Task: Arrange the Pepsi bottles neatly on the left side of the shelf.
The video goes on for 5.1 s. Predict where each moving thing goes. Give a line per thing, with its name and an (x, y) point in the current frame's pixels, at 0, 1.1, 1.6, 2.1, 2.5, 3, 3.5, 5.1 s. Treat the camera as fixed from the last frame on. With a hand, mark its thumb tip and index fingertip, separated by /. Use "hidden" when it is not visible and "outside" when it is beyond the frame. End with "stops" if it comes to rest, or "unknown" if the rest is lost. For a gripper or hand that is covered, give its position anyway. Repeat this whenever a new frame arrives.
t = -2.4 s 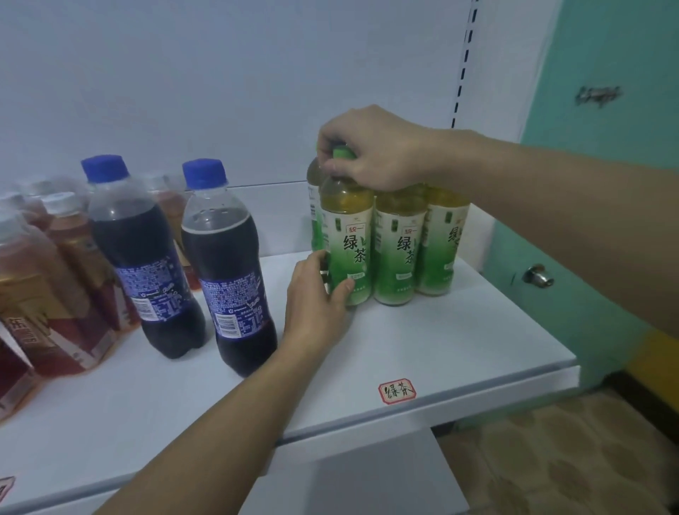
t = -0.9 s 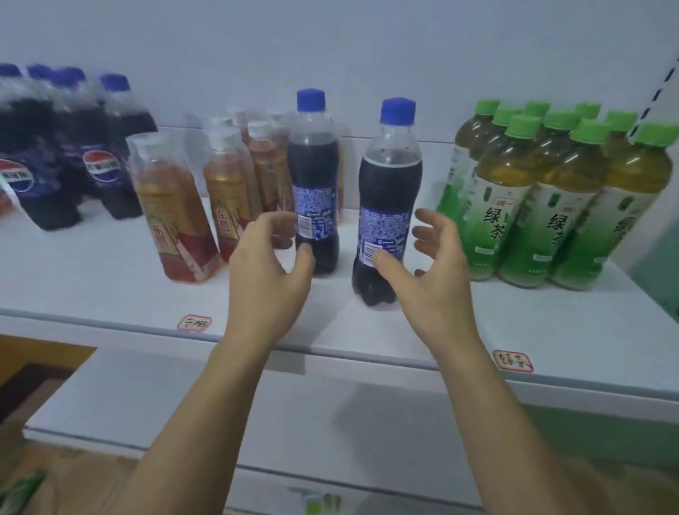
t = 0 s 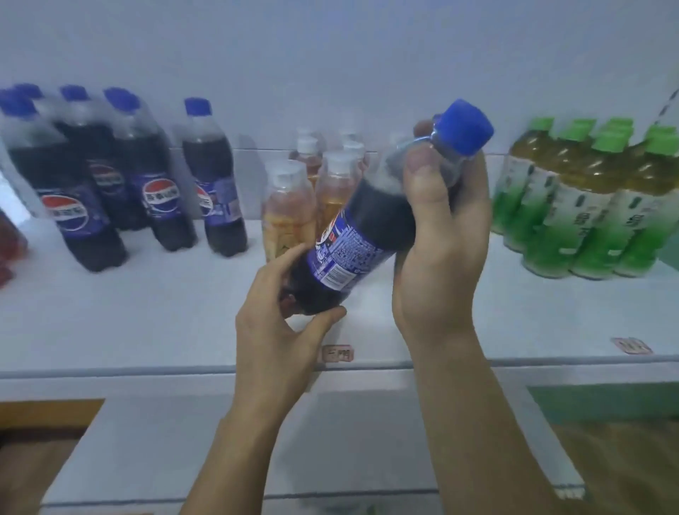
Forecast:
Pepsi bottle: (377, 218) (101, 204) (104, 194) stops
Pepsi bottle: (425, 208) (425, 208) (425, 208) (425, 208) (403, 242) (191, 235) (6, 194) (76, 272)
Dongpeng drink bottle with clear cup lid: hidden outside outside outside outside outside outside (100, 283)
left hand: (341, 314)/(309, 246) (143, 282)/(130, 245) (135, 287)/(123, 268) (315, 316)/(326, 311) (347, 331)/(330, 269) (184, 313)/(139, 253) (51, 273)/(13, 244) (61, 356)/(33, 259)
right hand: (414, 162)/(417, 137) (45, 153)/(94, 124) (229, 275)/(236, 261) (413, 188)/(473, 160) (387, 228)/(415, 197) (162, 220)/(223, 175) outside (9, 286)/(119, 220)

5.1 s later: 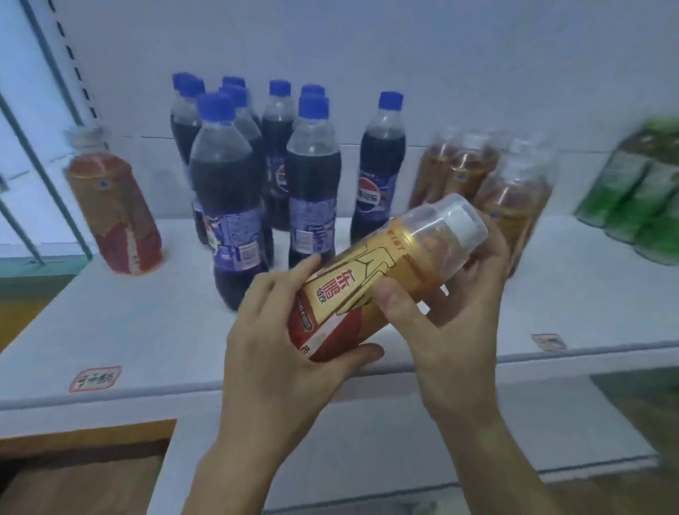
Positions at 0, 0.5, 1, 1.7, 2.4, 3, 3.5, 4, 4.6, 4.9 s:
Dongpeng drink bottle with clear cup lid: (382, 278) outside (608, 210) (562, 197) (599, 181) stops
Dongpeng drink bottle with white cap: (111, 204) (111, 204) (111, 204) (111, 204) (111, 204) (111, 204) (116, 204) (95, 255) (523, 265) outside
left hand: (387, 354)/(322, 255) (628, 330)/(610, 248) (598, 264)/(562, 219) (565, 262)/(535, 229) (580, 307)/(554, 294) (326, 323)/(334, 302) (165, 231)/(105, 210) (145, 285)/(79, 231) (482, 324)/(448, 248) (643, 307)/(608, 243)

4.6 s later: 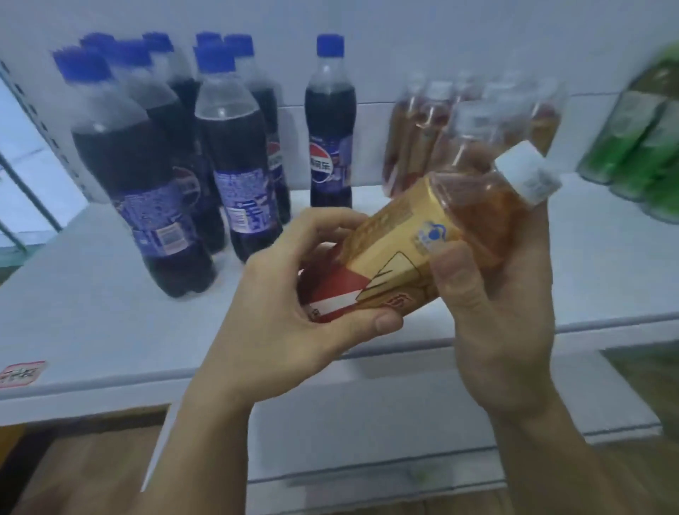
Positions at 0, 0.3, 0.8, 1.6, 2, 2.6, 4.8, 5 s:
Dongpeng drink bottle with white cap: (424, 242) outside (600, 162) (676, 154) (676, 154) (676, 154) hidden hidden
Dongpeng drink bottle with clear cup lid: (467, 149) (467, 149) (467, 149) (450, 196) (441, 180) (444, 173) hidden hidden
Dongpeng drink bottle with clear cup lid: (502, 168) (502, 168) (502, 168) (495, 178) (517, 177) (544, 170) hidden hidden
left hand: (397, 312)/(366, 222) (613, 281)/(578, 204) (463, 181)/(398, 119) (470, 236)/(430, 185) (462, 215)/(423, 167) (472, 247)/(396, 188) unknown
right hand: (451, 226)/(468, 160) (671, 238)/outside (552, 168)/(567, 122) (478, 135)/(463, 109) (503, 141)/(487, 113) (553, 219)/(566, 201) unknown

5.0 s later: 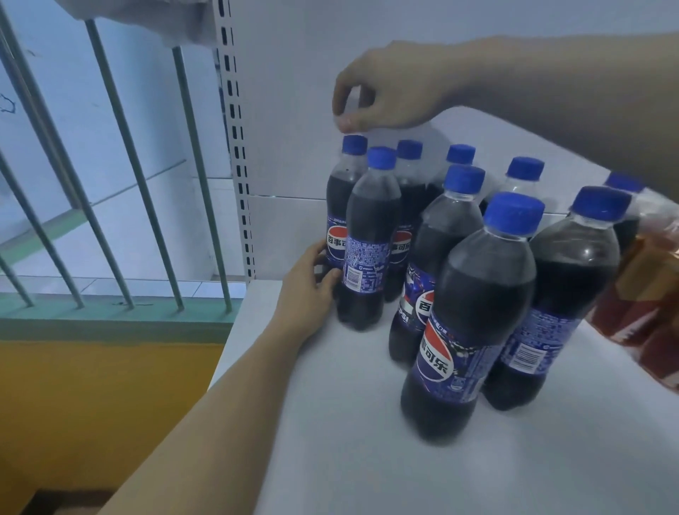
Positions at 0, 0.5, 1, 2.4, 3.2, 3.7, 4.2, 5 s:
Pepsi bottle: (435, 263) (435, 263) (435, 263) (434, 276) (412, 251) (448, 263) stops
Pepsi bottle: (369, 240) (363, 239) (360, 241) (353, 237) (357, 239) (356, 239) stops
Pepsi bottle: (515, 191) (515, 191) (515, 191) (515, 191) (515, 191) (515, 191) (521, 225) (480, 212)
Pepsi bottle: (342, 212) (345, 187) stops
Pepsi bottle: (443, 186) (443, 186) (443, 186) (443, 186) (443, 186) (453, 220) (481, 196) (481, 196)
left hand: (334, 268)/(332, 237) (389, 321)/(351, 265) (380, 303)/(338, 252) (365, 294)/(340, 248) stops
right hand: (331, 121)/(336, 117) (342, 161)/(362, 161) (341, 147)/(387, 163) (438, 222)/(426, 211) (404, 163)/(404, 154) (453, 177)/(443, 163) (486, 184)/(493, 173) (463, 176)/(467, 172)

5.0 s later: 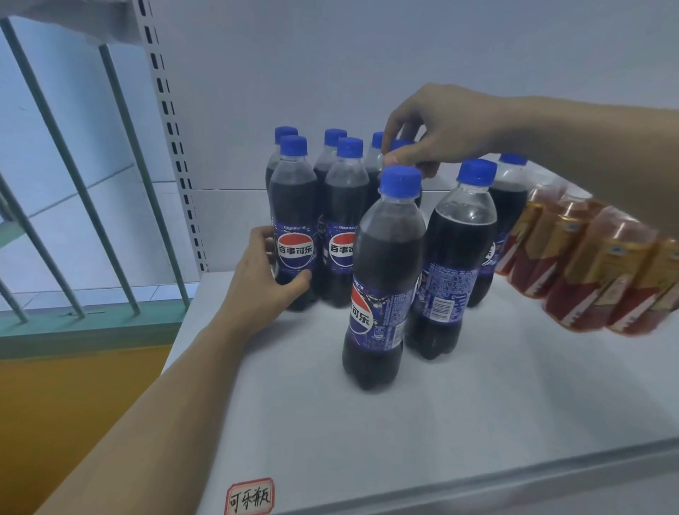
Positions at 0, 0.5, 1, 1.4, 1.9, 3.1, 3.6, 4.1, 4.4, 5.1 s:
Pepsi bottle: (454, 260) (454, 260) (454, 260) (454, 260) (439, 260) (358, 250) stops
Pepsi bottle: (384, 278) (383, 281) (305, 246) (299, 243) (298, 240) (299, 241) (297, 239) (296, 239) (296, 238) (291, 241)
Pepsi bottle: (503, 218) (503, 218) (503, 218) (503, 218) (503, 218) (503, 218) (503, 218) (465, 246) (425, 255) (417, 248)
Pepsi bottle: (295, 223) (280, 176) stops
Pepsi bottle: (403, 191) (404, 207) (406, 239) stops
left hand: (310, 274)/(284, 234) (350, 307)/(352, 278) (306, 339)/(287, 286) (303, 334)/(288, 282) (327, 325)/(287, 271) (318, 323)/(288, 277) (316, 324)/(289, 276) (317, 324)/(292, 275) (316, 324)/(295, 277) (326, 329)/(278, 270)
right hand: (381, 159)/(385, 156) (367, 204)/(376, 202) (299, 170)/(285, 173) (311, 151)/(294, 136) (444, 187)/(436, 183) (346, 178)/(347, 170) (406, 103)/(426, 79) (460, 161)/(460, 164) (406, 175)/(413, 172) (400, 290)/(430, 229)

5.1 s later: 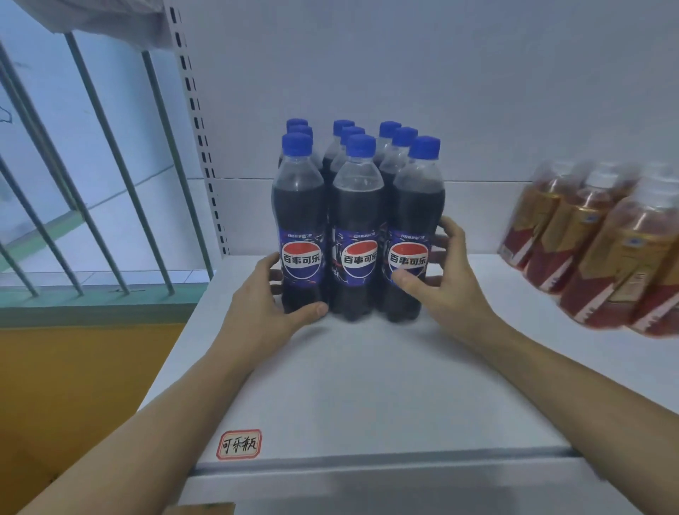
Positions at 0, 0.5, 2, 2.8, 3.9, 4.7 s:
Pepsi bottle: (286, 162) (286, 162) (305, 166) (307, 166) (305, 167) (311, 166)
left hand: (326, 308)/(286, 252) (324, 313)/(296, 267) (272, 214)/(309, 226) (286, 226)/(317, 244) (283, 227)/(314, 246) (277, 224)/(314, 237)
right hand: (395, 272)/(429, 216) (369, 152)/(353, 128) (407, 217)/(383, 235) (407, 219)/(386, 240) (403, 219)/(388, 241) (418, 224)/(389, 236)

